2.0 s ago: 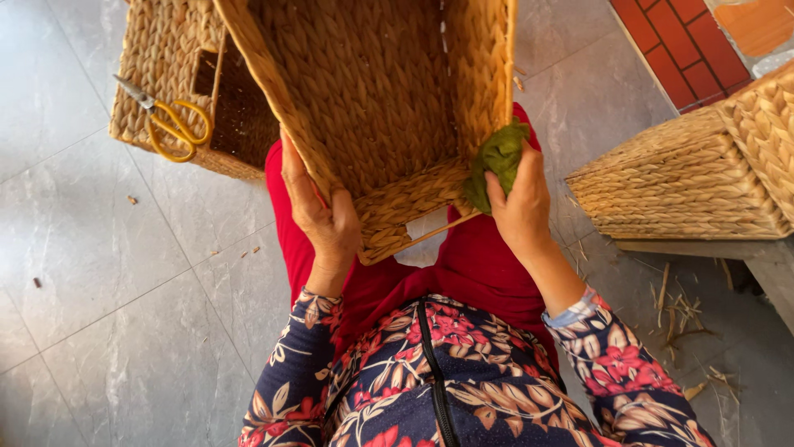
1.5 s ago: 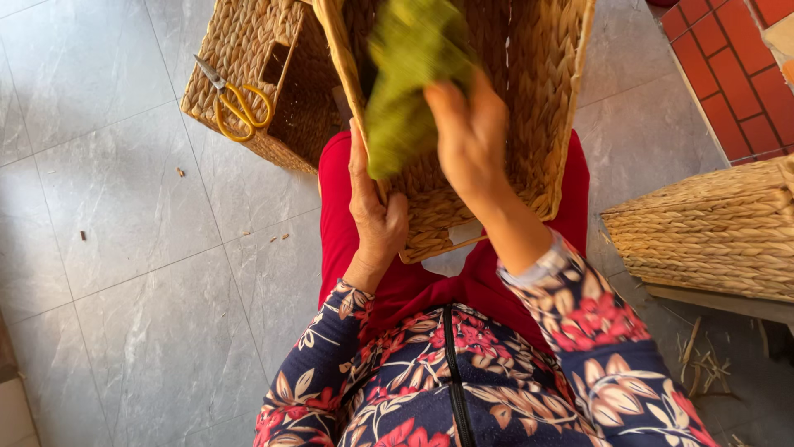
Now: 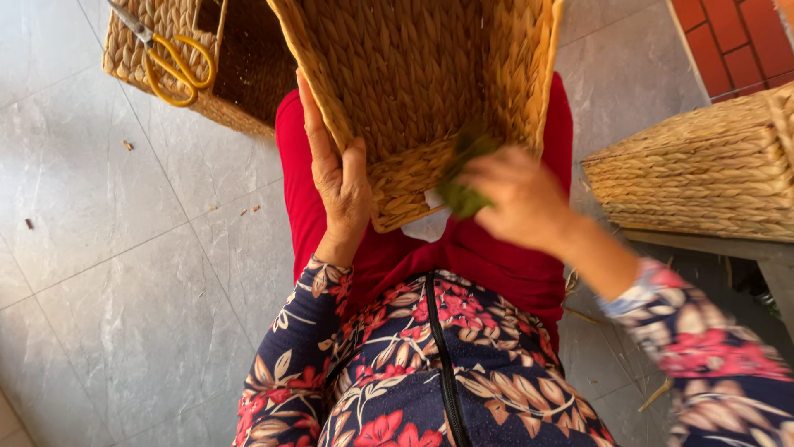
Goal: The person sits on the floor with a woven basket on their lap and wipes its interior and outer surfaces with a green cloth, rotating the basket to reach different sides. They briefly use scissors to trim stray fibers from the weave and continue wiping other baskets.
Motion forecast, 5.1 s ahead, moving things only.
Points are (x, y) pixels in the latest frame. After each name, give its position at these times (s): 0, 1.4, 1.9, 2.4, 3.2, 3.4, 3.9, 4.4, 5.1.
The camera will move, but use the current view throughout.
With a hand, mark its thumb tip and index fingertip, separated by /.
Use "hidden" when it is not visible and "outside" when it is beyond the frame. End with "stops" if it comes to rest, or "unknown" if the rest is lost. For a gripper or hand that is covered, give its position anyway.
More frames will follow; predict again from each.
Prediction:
rectangular woven basket: (416, 81) (432, 101) (434, 100) (395, 85) (421, 89) (438, 78) (463, 66) (470, 73) (405, 118)
green cloth: (464, 174) (484, 163) (478, 167) (590, 89) (541, 69) (452, 70) (416, 99) stops
yellow-handled scissors: (165, 56) (165, 56) (165, 56) (165, 56) (165, 56) (165, 56) (165, 56) (170, 60) (491, 102)
left hand: (356, 146)/(305, 87) (346, 92)/(285, 46) unknown
right hand: (475, 205)/(459, 181) (491, 178)/(479, 147) (478, 195)/(468, 173) (612, 111)/(591, 110) (533, 104)/(525, 82) (453, 112)/(443, 73) (194, 94)/(172, 85) (185, 77)/(176, 52) (504, 170)/(471, 75)

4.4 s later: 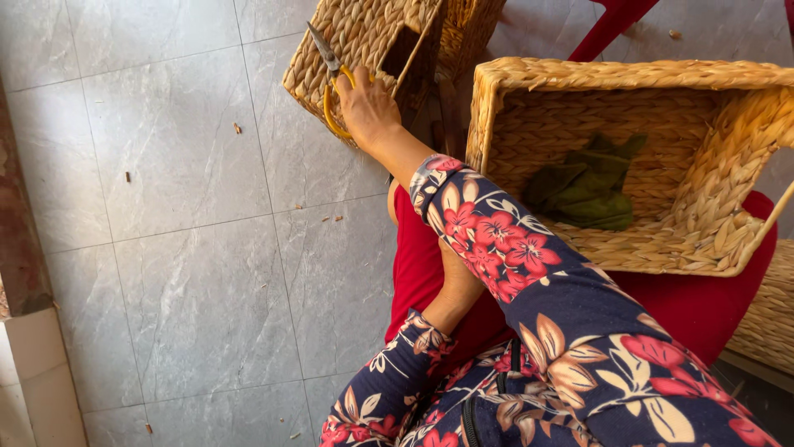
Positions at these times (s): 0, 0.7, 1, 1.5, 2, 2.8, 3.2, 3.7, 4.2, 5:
rectangular woven basket: (627, 161) (590, 201) (604, 203) (617, 209) (618, 207) (671, 207) (609, 171) (607, 164) (637, 171) (683, 196)
green cloth: (586, 186) (586, 186) (586, 186) (586, 186) (586, 186) (586, 186) (584, 183) (568, 187) (501, 254) (518, 208)
yellow-handled scissors: (337, 81) (693, 224) (740, 334) (703, 323) (706, 325) (705, 220) (698, 219) (702, 220) (702, 216) (726, 228)
left hand: (454, 208)/(480, 193) (443, 220)/(454, 196) (434, 212)/(444, 194) (428, 210)/(441, 190) (429, 209)/(441, 189) (432, 200)/(425, 173) (544, 191)/(596, 159) (539, 182)/(551, 160) (538, 269)/(540, 231) (546, 193)/(549, 178)
right hand: (337, 94)/(337, 70) (673, 286)/(666, 184) (729, 391)/(745, 302) (703, 364)/(711, 297) (705, 351)/(710, 298) (680, 224)/(728, 206) (678, 231)/(719, 212) (680, 234)/(720, 217) (681, 228)/(718, 210) (702, 229)/(742, 213)

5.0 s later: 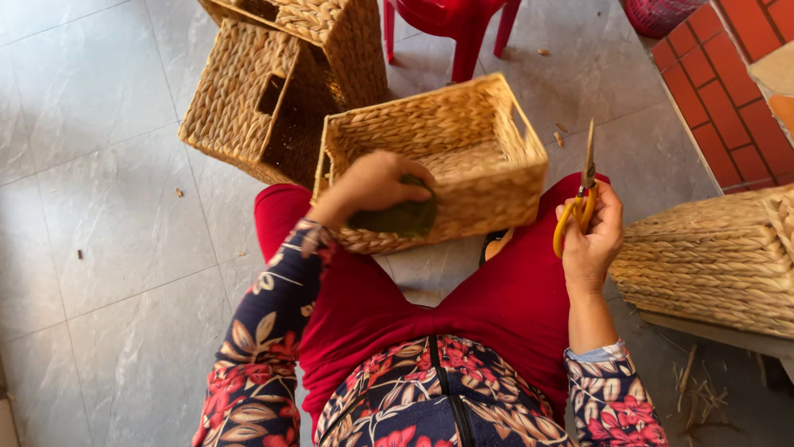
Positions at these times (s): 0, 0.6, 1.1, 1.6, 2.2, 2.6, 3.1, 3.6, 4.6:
rectangular woven basket: (434, 161) (278, 66) (189, 20) (274, 47) stops
green cloth: (397, 211) (232, 135) (257, 52) (280, 63) (381, 194) (408, 224) (415, 196) (419, 196) (447, 225)
yellow-handled scissors: (581, 199) (566, 200) (545, 196) (540, 192) (516, 196) (428, 177) (421, 140) (425, 143) (422, 163)
left hand: (424, 196)/(427, 183) (191, 94)/(206, 68) (269, 8)/outside (278, 35)/(267, 16) (370, 153)/(378, 150) (422, 176)/(434, 172) (407, 135)/(425, 142) (407, 143)/(422, 144) (383, 149)/(403, 155)
right hand: (564, 204)/(590, 183) (556, 217)/(580, 192) (541, 215)/(562, 190) (541, 210)/(561, 184) (526, 206)/(537, 177) (439, 192)/(442, 153) (428, 194)/(437, 158) (409, 202)/(424, 159) (451, 222)/(455, 190)

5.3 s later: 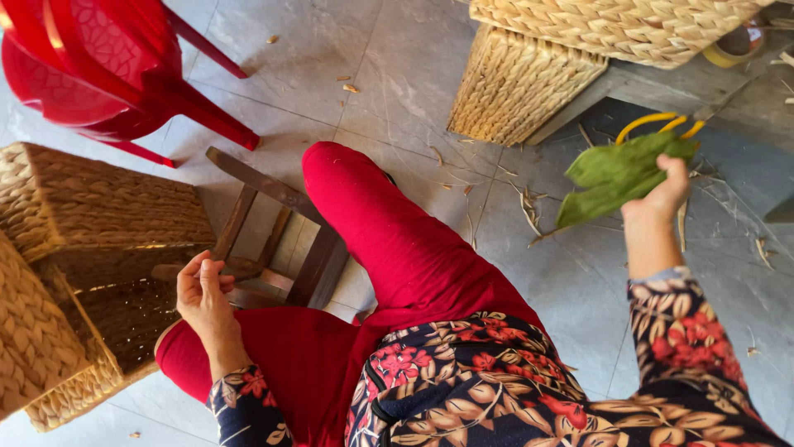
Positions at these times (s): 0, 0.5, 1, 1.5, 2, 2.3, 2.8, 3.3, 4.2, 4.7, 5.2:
green cloth: (620, 176) (695, 115) (749, 46) outside outside outside (271, 204) (269, 206) (253, 311) (353, 153) (356, 158)
yellow-handled scissors: (676, 122) (691, 99) (707, 76) (718, 73) (718, 73) (718, 73) hidden hidden hidden hidden hidden
rectangular woven basket: outside outside outside outside outside outside (239, 239) (228, 274) (281, 232) (206, 289) (172, 320)
left hand: (204, 255)/(205, 250) (206, 259)/(204, 253) (208, 254)/(209, 247) (207, 261)/(209, 254) (212, 257)/(215, 251) (211, 253)/(212, 243) (138, 307)/(172, 254) (153, 352)/(143, 308) (146, 361)/(144, 324) (162, 317)/(152, 315) (6, 379)/(34, 377)
right hand: (666, 149)/(667, 124) (719, 52)/(710, 49) (747, 34)/(753, 32) outside outside outside (251, 172)/(207, 168) (269, 182)/(230, 144) (269, 384)/(205, 392) (363, 171)/(349, 136) (360, 176)/(359, 135)

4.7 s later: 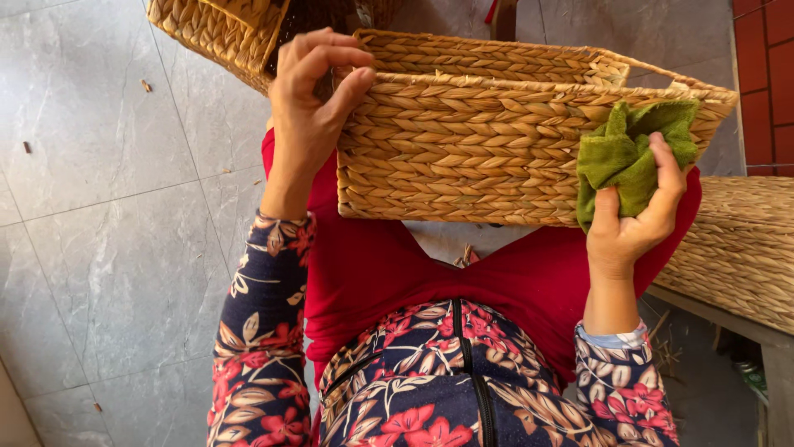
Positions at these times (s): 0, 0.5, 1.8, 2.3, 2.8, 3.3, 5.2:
green cloth: (630, 155) (625, 160) (610, 148) (395, 132) (658, 152) (376, 165) (488, 132)
rectangular woven basket: (515, 130) (515, 134) (543, 122) (508, 123) (498, 140) (494, 126) (518, 125)
left hand: (364, 70)/(359, 58) outside outside (309, 27)/(342, 55) (306, 35)/(335, 67) (302, 31)/(326, 63) (432, 182)/(465, 149)
right hand: (610, 173)/(654, 144) (607, 175)/(654, 150) (593, 166)/(642, 133) (347, 183)/(338, 133) (629, 169)/(661, 138) (353, 224)/(324, 191) (411, 175)/(399, 123)

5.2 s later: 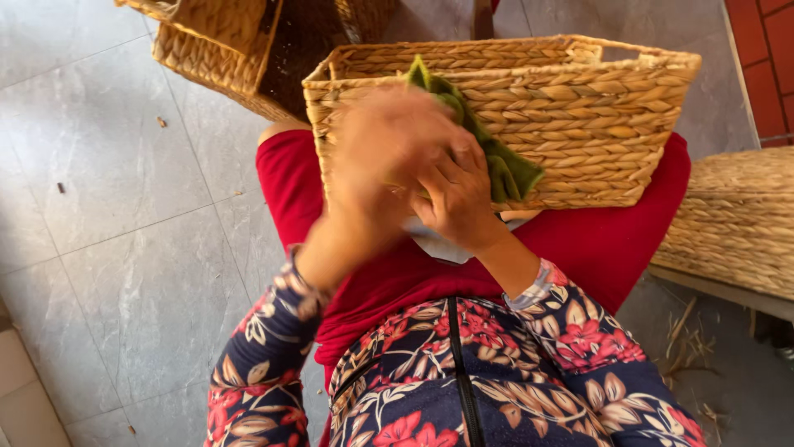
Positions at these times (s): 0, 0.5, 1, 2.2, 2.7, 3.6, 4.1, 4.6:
green cloth: (478, 134) (448, 129) (448, 131) (516, 127) (422, 179) (446, 161) (614, 105) (404, 133)
rectangular woven basket: (502, 124) (503, 122) (502, 124) (511, 129) (510, 128) (493, 129) (486, 127) (500, 123)
right hand: (408, 182)/(390, 133) (412, 175)/(404, 134) (416, 175)/(406, 138) (507, 165)/(493, 128) (390, 234)/(366, 209) (407, 217)/(391, 177) (605, 137)/(622, 105) (359, 199)/(334, 155)

